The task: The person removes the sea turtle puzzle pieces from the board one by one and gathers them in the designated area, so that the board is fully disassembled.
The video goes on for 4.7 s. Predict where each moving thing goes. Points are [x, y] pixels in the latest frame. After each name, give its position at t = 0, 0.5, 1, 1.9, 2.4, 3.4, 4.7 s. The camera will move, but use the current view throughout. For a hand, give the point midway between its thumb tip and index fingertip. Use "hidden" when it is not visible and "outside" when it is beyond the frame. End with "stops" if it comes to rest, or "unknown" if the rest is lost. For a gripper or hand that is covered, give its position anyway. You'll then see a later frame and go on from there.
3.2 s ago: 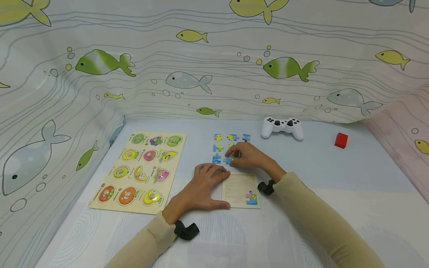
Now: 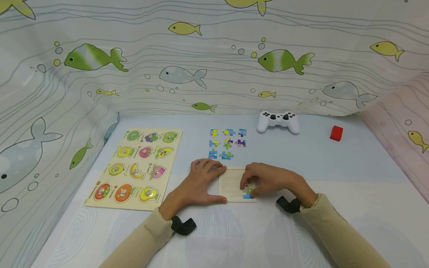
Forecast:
blue, green and pink corner jigsaw piece: [248, 192] [248, 192] [248, 191] [248, 191] [247, 189] [245, 175] [242, 155]
right hand: [243, 195] [244, 194] [243, 194] [243, 196] [242, 194] [239, 177] [237, 157]

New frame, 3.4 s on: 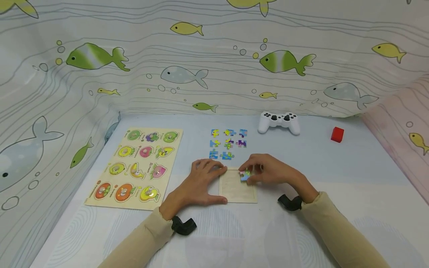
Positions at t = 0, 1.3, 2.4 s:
blue, green and pink corner jigsaw piece: [245, 176] [243, 155] [242, 155]
right hand: [240, 178] [237, 158] [237, 156]

